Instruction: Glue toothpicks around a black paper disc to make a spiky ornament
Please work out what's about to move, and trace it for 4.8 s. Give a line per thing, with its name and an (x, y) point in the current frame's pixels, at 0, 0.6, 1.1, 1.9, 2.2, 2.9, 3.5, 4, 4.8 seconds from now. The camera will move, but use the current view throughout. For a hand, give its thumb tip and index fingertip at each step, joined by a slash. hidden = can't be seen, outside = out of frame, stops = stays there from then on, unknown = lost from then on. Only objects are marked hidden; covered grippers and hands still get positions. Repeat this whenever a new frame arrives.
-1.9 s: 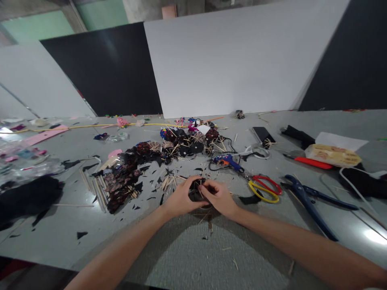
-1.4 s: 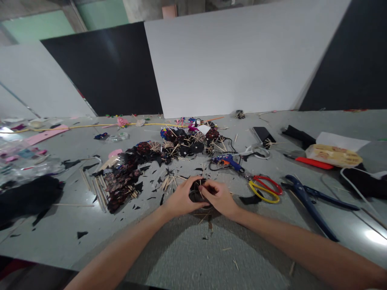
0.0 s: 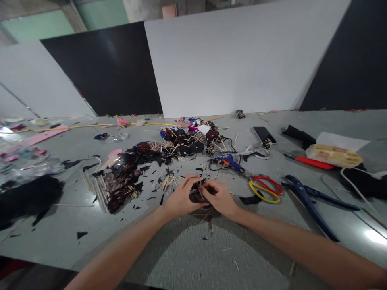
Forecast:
black paper disc with toothpick spokes: (199, 192) (198, 192) (199, 192) (197, 186) (200, 187) (201, 189) (206, 198) (205, 201) (205, 201)
left hand: (207, 205)/(203, 180) (207, 204)/(202, 181) (207, 203)/(202, 180) (207, 200)/(199, 176) (208, 207)/(201, 179) (208, 210)/(201, 180) (213, 225)/(210, 190) (214, 233)/(213, 195) (215, 234)/(215, 194)
right hand: (200, 187)/(204, 194) (200, 187)/(203, 193) (201, 187)/(202, 192) (215, 169)/(214, 177) (228, 172)/(226, 178) (257, 167)/(257, 169) (223, 200)/(209, 196) (219, 207)/(208, 204) (218, 208)/(210, 206)

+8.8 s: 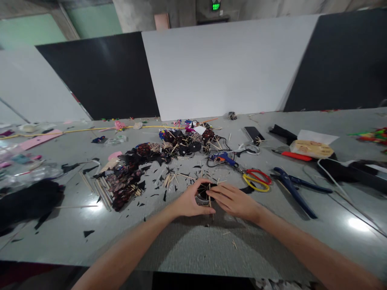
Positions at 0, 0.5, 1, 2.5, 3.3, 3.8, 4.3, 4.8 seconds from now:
black paper disc with toothpick spokes: (205, 192) (206, 191) (207, 192) (203, 182) (200, 185) stops
left hand: (215, 215)/(212, 184) (216, 215)/(212, 182) (215, 215)/(212, 182) (213, 200)/(205, 170) (208, 193)/(209, 199) (210, 195)/(207, 203) (211, 199)/(206, 205) (209, 195)/(207, 203)
right hand: (217, 200)/(205, 194) (217, 198)/(210, 196) (216, 200)/(211, 200) (220, 189)/(219, 187) (216, 187)/(215, 189) (215, 189)/(214, 191) (213, 189)/(214, 192) (245, 158)/(243, 165)

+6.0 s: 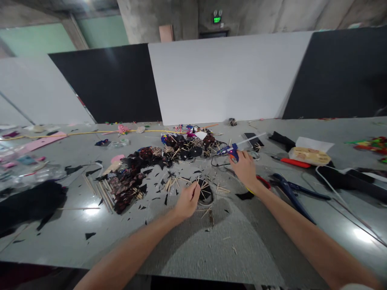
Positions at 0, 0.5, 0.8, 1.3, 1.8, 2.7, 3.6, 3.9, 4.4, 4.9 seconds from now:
blue hot glue gun: (230, 151) (224, 156) (220, 161) (217, 164) (217, 164) (217, 164) (219, 162) (229, 151) (229, 161) (230, 163)
left hand: (199, 185)/(196, 196) (199, 184)/(198, 195) (200, 185)/(197, 196) (201, 186)/(197, 197) (201, 186)/(197, 197) (201, 186)/(197, 197) (201, 186)/(197, 197) (199, 184)/(200, 195) (197, 178)/(202, 187) (198, 180)/(198, 194)
right hand: (229, 157)/(234, 152) (220, 165)/(227, 165) (220, 172)/(226, 172) (221, 175)/(224, 174) (222, 176)/(223, 174) (222, 175)/(224, 174) (221, 174)/(225, 173) (226, 159)/(229, 162) (226, 162)/(234, 156) (196, 183)/(195, 181)

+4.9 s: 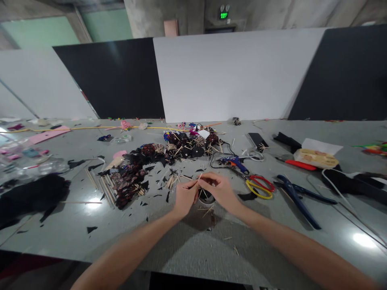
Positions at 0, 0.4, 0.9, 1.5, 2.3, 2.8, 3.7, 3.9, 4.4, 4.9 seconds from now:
wooden toothpick: (199, 178) (204, 178) (211, 166) (216, 177) (218, 190) hidden hidden hidden hidden hidden
left hand: (202, 179)/(200, 193) (208, 185)/(205, 189) (196, 182)/(197, 184) (203, 183)/(204, 183) (206, 189)/(209, 191) stops
right hand: (200, 182)/(198, 179) (202, 180)/(201, 179) (211, 168)/(207, 169) (219, 175)/(217, 174) (226, 195)/(217, 194) (222, 199)/(215, 199) (220, 198)/(212, 199) stops

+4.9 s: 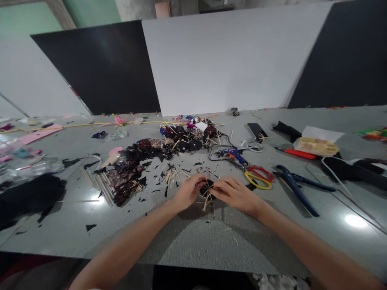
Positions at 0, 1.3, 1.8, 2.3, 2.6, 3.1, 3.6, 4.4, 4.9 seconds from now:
left hand: (204, 183)/(207, 182) (211, 225)/(217, 183) (212, 220)/(214, 183) (213, 221)/(212, 185) (214, 222)/(214, 185) (214, 221)/(215, 183) stops

